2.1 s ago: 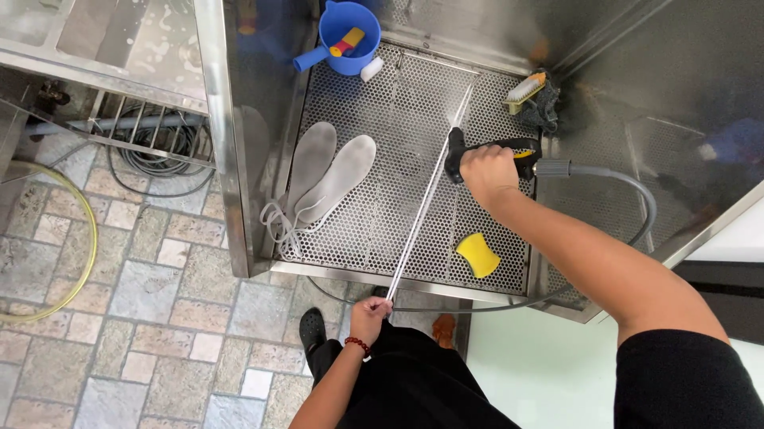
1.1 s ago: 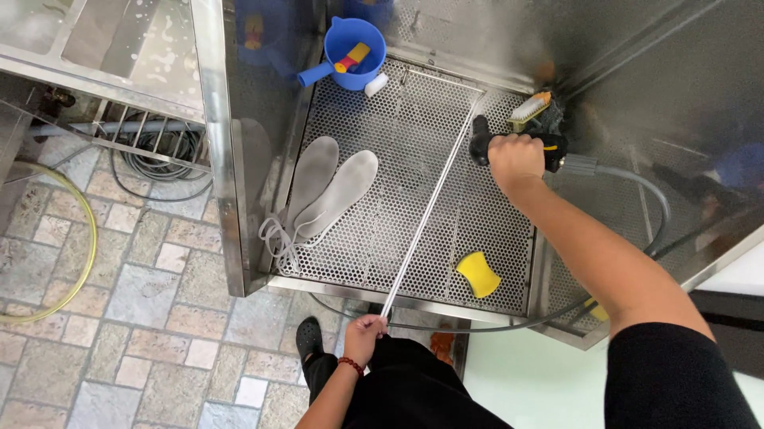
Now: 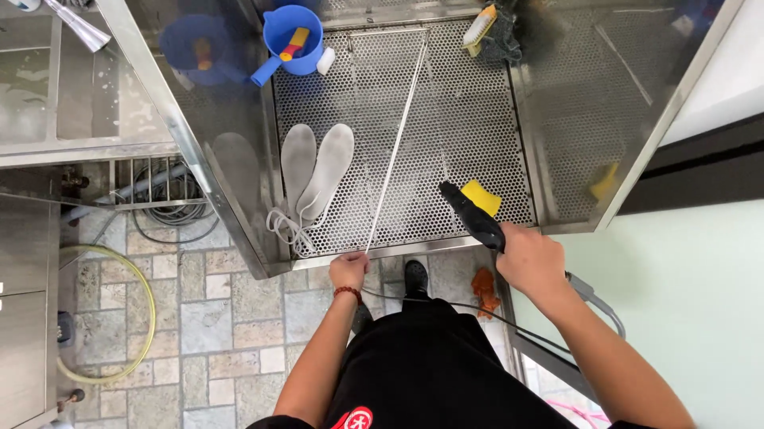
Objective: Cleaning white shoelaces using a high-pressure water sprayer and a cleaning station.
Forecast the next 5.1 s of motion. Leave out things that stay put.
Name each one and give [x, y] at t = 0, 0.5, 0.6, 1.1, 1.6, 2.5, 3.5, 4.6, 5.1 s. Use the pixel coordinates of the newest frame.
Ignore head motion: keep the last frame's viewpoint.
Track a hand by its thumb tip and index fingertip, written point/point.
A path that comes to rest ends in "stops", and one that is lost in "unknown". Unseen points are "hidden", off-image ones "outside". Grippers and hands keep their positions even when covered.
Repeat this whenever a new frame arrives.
black spray gun with grey hose: [487, 230] [468, 241] [468, 238] [473, 216] [487, 203] [494, 224] [463, 183] [453, 155] [452, 137]
white shoelace: [395, 145] [390, 154] [390, 154] [390, 159] [398, 156] [403, 119] [394, 126] stops
left hand: [362, 256]/[362, 256] [359, 255]/[363, 260] [358, 256]/[361, 259] [361, 266]/[367, 272] [372, 261]/[370, 263] [379, 203]/[377, 201] [370, 205]/[374, 216] stops
right hand: [507, 248]/[503, 236] [476, 257]/[473, 248] [472, 249]/[471, 242] [476, 222]/[475, 218] [505, 227]/[505, 214] [513, 246]/[504, 222] [457, 192]/[460, 188] [448, 167]/[450, 164] [446, 143]/[448, 136]

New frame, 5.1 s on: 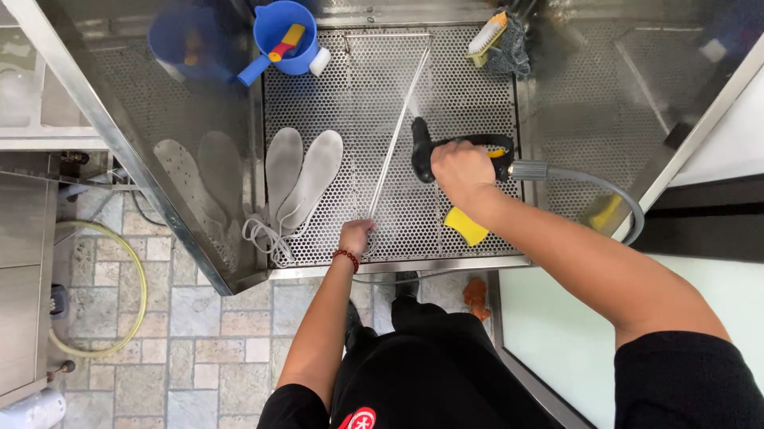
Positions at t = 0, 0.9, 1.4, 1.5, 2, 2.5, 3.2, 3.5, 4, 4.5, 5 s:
black spray gun with grey hose: [456, 156] [452, 176] [434, 179] [437, 169] [435, 156] [441, 145] [438, 123] [440, 122] [455, 105] [447, 124] [453, 172]
left hand: [369, 220]/[374, 229] [353, 204]/[352, 209] [355, 208]/[357, 206] [355, 208]/[356, 208] [354, 209]/[352, 208] [353, 211]/[351, 210] stops
right hand: [449, 163]/[452, 155] [456, 190]/[453, 178] [432, 186]/[431, 178] [433, 181]/[433, 172] [435, 169]/[433, 161] [436, 155]/[437, 147] [431, 136]/[431, 126] [436, 133]/[434, 119] [449, 116]/[451, 101] [445, 136]/[445, 127] [448, 177]/[449, 172]

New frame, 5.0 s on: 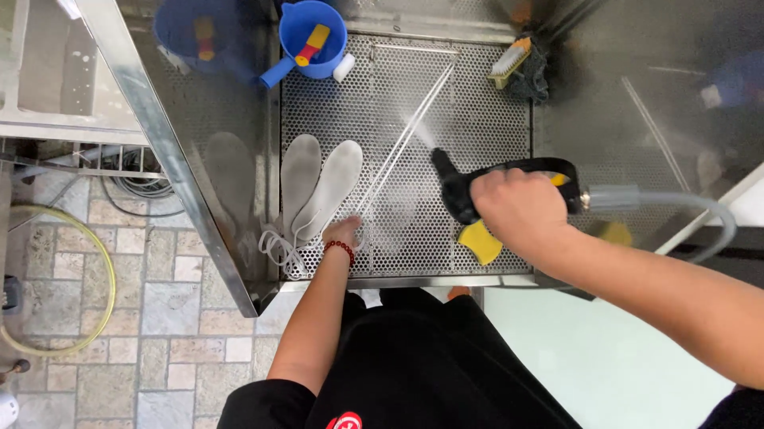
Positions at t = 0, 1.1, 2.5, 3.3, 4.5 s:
black spray gun with grey hose: [501, 189] [474, 154] [505, 90] [504, 89] [481, 130]
white shoelace: [403, 142] [404, 146] [406, 150] [406, 156] [407, 157]
left hand: [359, 218]/[356, 218] [365, 227]/[362, 225] [364, 231]/[362, 229] stops
right hand: [495, 194]/[497, 189] [467, 168]/[469, 164] [512, 103]/[499, 92] [509, 100]/[501, 100] [484, 140]/[475, 137]

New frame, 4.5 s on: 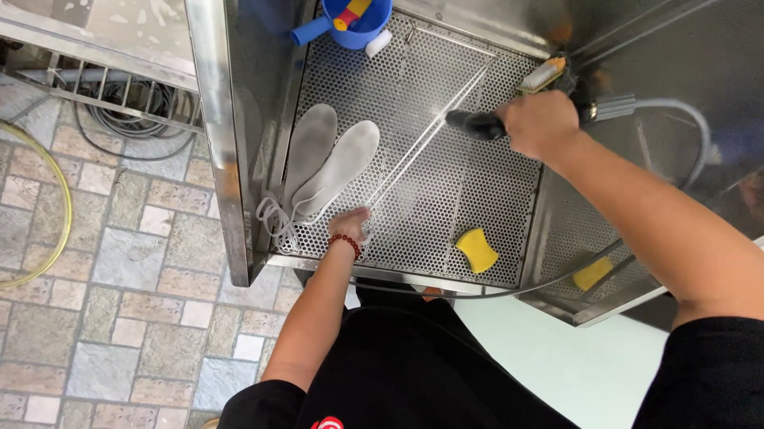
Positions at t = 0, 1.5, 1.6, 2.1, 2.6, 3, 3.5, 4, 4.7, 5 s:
black spray gun with grey hose: [518, 119] [461, 211] [469, 191] [467, 185] [464, 186] [453, 207] [458, 201] [465, 196] [456, 216] [453, 222]
left hand: [368, 211]/[366, 209] [368, 214]/[366, 211] [367, 215]/[366, 212] [366, 216]/[364, 213] [363, 220]/[361, 215] [352, 219]/[350, 215] [348, 218]/[343, 217] [344, 217]/[339, 218] [338, 220]/[342, 219] [333, 224]/[334, 228]
right hand: [519, 130]/[509, 125] [468, 213]/[461, 207] [468, 206]/[463, 199] [471, 200]/[462, 194] [468, 199]/[458, 193] [462, 213]/[451, 207] [459, 221]/[452, 209] [467, 213]/[460, 202] [466, 224]/[456, 217] [459, 231]/[450, 222]

